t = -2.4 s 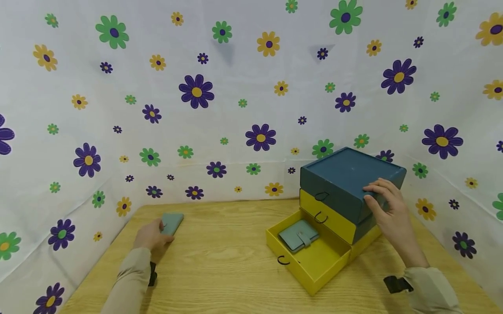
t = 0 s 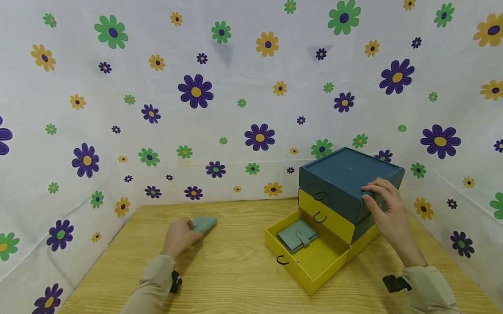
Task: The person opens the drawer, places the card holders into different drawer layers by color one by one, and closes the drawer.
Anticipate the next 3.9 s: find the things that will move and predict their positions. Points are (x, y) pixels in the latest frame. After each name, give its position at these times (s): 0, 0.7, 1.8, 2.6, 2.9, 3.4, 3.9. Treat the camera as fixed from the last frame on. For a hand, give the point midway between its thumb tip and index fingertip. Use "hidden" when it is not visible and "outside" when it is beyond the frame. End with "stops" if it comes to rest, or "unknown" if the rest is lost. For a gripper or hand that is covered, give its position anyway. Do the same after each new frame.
teal card holder: (202, 226) (235, 213) (288, 229) (315, 248) (320, 249) (321, 256) (320, 255)
left hand: (193, 227) (225, 219) (274, 230) (298, 242) (305, 241) (308, 234) (298, 231)

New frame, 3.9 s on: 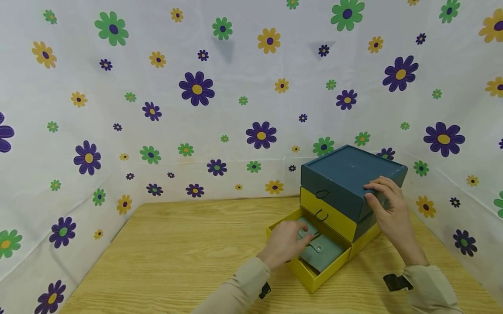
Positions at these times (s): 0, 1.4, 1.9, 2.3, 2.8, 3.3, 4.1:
teal card holder: (321, 253) (321, 253) (321, 253) (321, 253) (321, 253) (321, 253) (329, 247)
left hand: (300, 229) (277, 245) (282, 256) (279, 263) (282, 261) (278, 261) (285, 254)

